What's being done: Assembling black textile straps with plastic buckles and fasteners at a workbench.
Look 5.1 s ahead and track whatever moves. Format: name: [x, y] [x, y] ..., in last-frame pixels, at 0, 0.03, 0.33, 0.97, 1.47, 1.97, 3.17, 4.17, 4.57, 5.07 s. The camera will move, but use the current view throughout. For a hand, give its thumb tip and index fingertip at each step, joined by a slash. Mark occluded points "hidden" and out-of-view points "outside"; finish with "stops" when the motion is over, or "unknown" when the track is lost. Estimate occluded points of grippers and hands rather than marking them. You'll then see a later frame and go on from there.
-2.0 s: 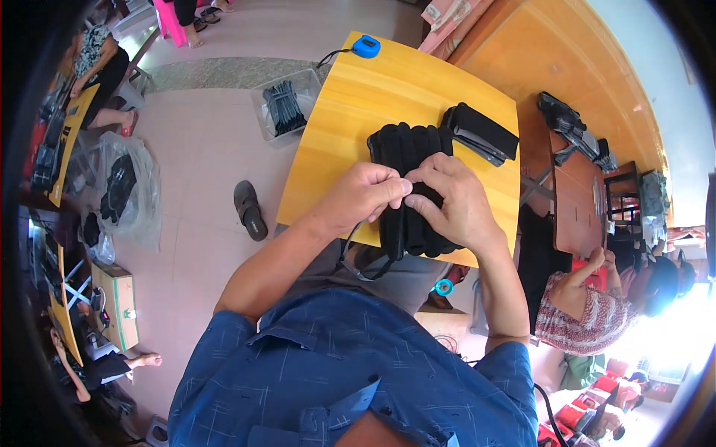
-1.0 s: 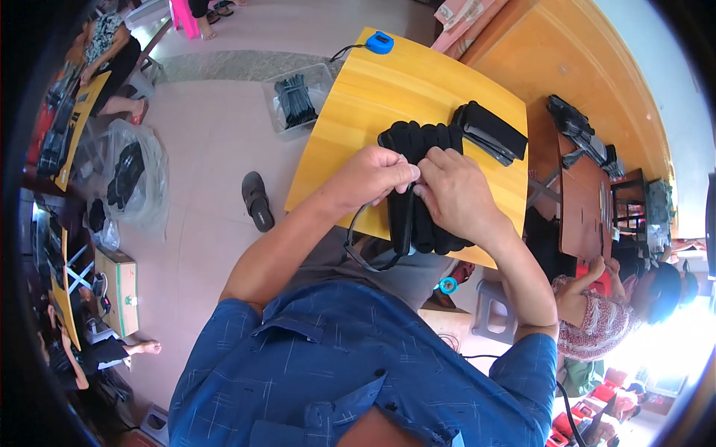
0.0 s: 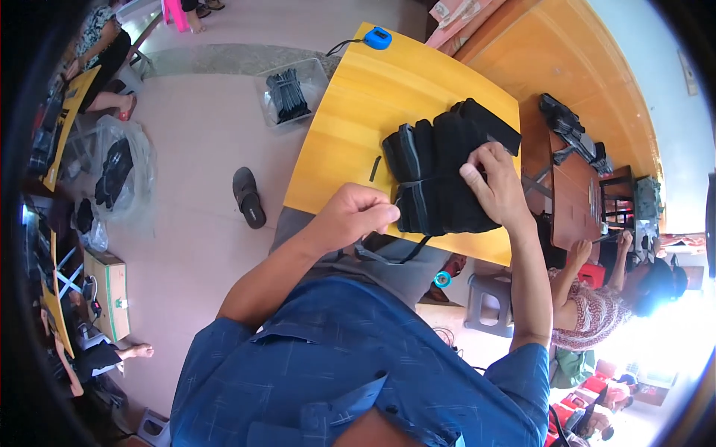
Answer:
bundle of black and gray straps: [441, 177] [441, 178] [454, 177] [452, 184] [420, 164] [403, 167] [383, 165] stops
long black tie band: [394, 207] [397, 202] [397, 190] [359, 179] [321, 137] [311, 169] [271, 229] [297, 237] [305, 232] [319, 236]
left hand: [393, 208]/[373, 228] [395, 211]/[375, 230] [370, 193]/[358, 215] [293, 169]/[285, 189] [227, 102]/[229, 137] [267, 168]/[263, 185] [316, 172]/[304, 187] [299, 169]/[294, 183] [317, 158]/[308, 173] [334, 157]/[324, 163]
right hand: [460, 178]/[473, 165] [457, 182]/[474, 166] [473, 190]/[497, 147] [490, 194]/[484, 162] [468, 183]/[454, 152] [436, 162]/[443, 126] [426, 132]/[431, 138] [497, 177]/[494, 182] [495, 175]/[489, 175] [449, 154]/[442, 157]

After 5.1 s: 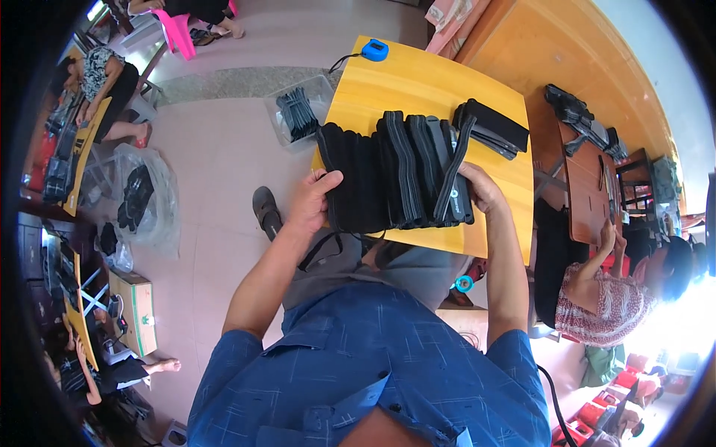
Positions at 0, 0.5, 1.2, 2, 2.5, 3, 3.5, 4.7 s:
bundle of black and gray straps: [396, 173] [396, 171] [389, 102] [389, 99] [389, 95] [385, 96] [384, 87] [381, 82]
long black tie band: [322, 248] [326, 253] [301, 165] [330, 84] [333, 70] [325, 54] stops
gray strap with white logo: [454, 168] [449, 163] [431, 104] [395, 109] [392, 104] [390, 102] [393, 96] [370, 87]
left hand: [340, 173]/[332, 179] [348, 175]/[342, 177] [345, 84]/[338, 85] [386, 58]/[378, 56] [391, 47]/[382, 45] [372, 38]/[369, 34] [367, 89]/[362, 64] [352, 97]/[340, 109]
right hand: [455, 157]/[451, 161] [440, 158]/[435, 157] [436, 95]/[428, 99] [391, 127]/[400, 128] [381, 132]/[387, 131] [383, 145]/[378, 144] [379, 136]/[376, 143] [384, 105]/[349, 115]

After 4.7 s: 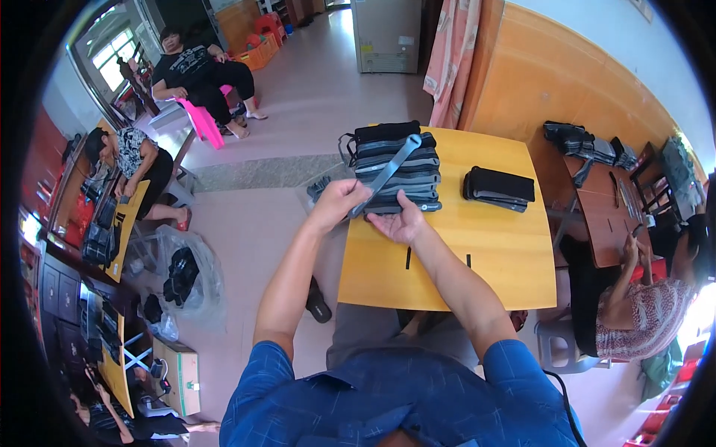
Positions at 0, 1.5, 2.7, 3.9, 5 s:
bundle of black and gray straps: [396, 168] [395, 185] stops
gray strap with white logo: [386, 175] [409, 293] [416, 293] [411, 295] [438, 288]
small metal-tipped hand tool: hidden hidden [384, 293] [377, 301] [415, 314]
left hand: [370, 191]/[363, 202] [393, 294]/[394, 284] [385, 294]/[384, 292] [380, 299]/[378, 298] [430, 326]/[417, 307]
right hand: [402, 188]/[373, 201] [423, 304]/[420, 292] [440, 297]/[439, 284] [403, 298]/[403, 288] [448, 263]/[451, 255]

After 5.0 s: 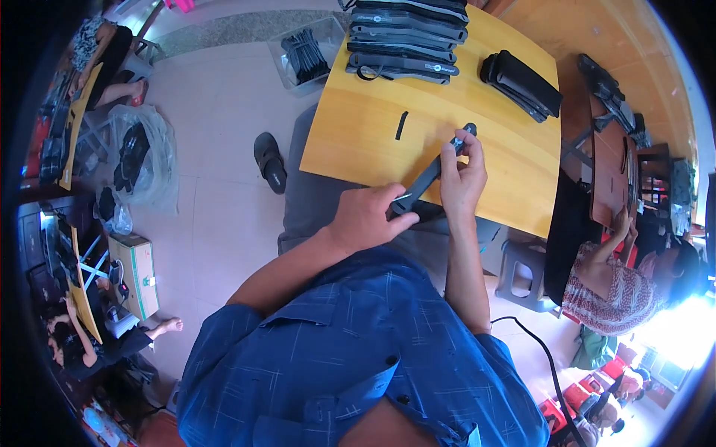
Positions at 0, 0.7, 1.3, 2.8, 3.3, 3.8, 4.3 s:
gray strap with white logo: [432, 172] [420, 152] [415, 165] [409, 172] stops
small metal-tipped hand tool: [397, 199] [355, 167] [337, 157] [374, 167] hidden hidden hidden
left hand: [414, 219]/[402, 192] [370, 176]/[372, 170] [342, 158]/[339, 158] [372, 171]/[372, 164] [371, 169]/[371, 149] [366, 171]/[368, 150] [357, 167]/[365, 151]
right hand: [450, 145]/[454, 137] [461, 146]/[457, 132] [405, 168]/[409, 154] [393, 170]/[394, 160] [392, 172]/[393, 166] stops

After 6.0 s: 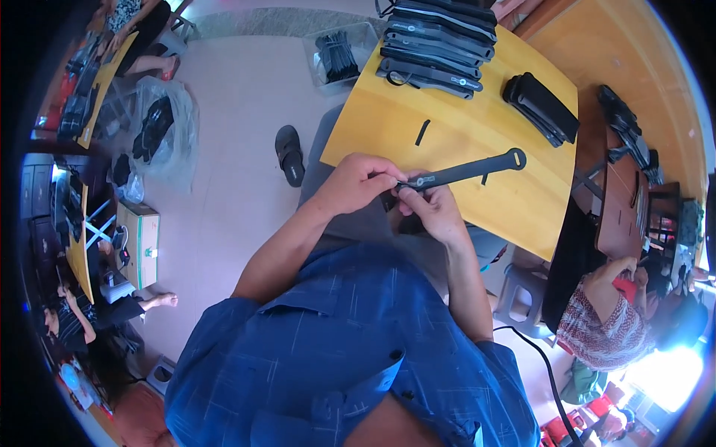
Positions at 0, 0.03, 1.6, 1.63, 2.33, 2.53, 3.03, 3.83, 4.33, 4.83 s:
gray strap with white logo: [461, 172] [460, 173] [435, 229] [437, 230] [515, 273] [523, 267] [525, 269] [481, 194] [428, 169] [414, 170]
thin gray insert strip: hidden hidden [398, 151] [401, 150] [535, 86] [587, 177] [528, 163] stops
small metal-tipped hand tool: [378, 175] [378, 177] [359, 89] [363, 84] [468, 32] [551, 101] [495, 131] [438, 189] [361, 169] [353, 173]
left hand: [391, 179]/[402, 177] [391, 180]/[402, 180] [370, 106]/[351, 98] [375, 104]/[355, 96] [483, 46]/[455, 29] [558, 121]/[537, 103] [495, 144]/[478, 133] [439, 195]/[447, 180] [373, 175]/[377, 161] [367, 179]/[369, 165]
right hand: [400, 189]/[395, 184] [400, 192]/[396, 186] [448, 284]/[445, 280] [450, 285]/[447, 280] [478, 300]/[472, 286] [483, 281]/[479, 264] [484, 274]/[484, 259] [452, 189]/[427, 182] [563, 147]/[554, 147] [540, 120]/[535, 116]

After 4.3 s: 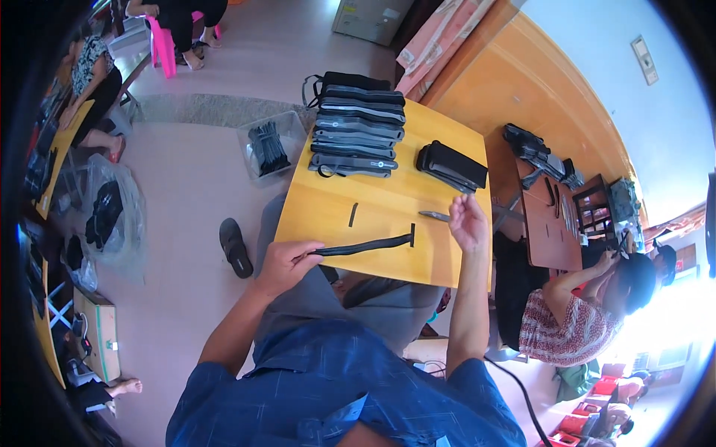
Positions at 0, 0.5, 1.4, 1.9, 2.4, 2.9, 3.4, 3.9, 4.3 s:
gray strap with white logo: [364, 246] [352, 249] [366, 255] [362, 257] [364, 261] stops
small metal-tipped hand tool: [308, 255] [301, 259] [335, 251] [330, 257] [337, 260] hidden hidden hidden hidden
left hand: [319, 258]/[320, 247] [314, 263]/[313, 251] [337, 257]/[337, 245] [326, 260]/[323, 259] [333, 263]/[329, 260] [332, 263]/[332, 247] [334, 265]/[334, 249] [331, 265]/[330, 249] [328, 265]/[329, 249]
right hand: [476, 196]/[467, 199] [454, 177]/[449, 174] [348, 257]/[349, 250] [351, 258]/[350, 248] [350, 260]/[351, 250] [348, 260]/[349, 254] stops

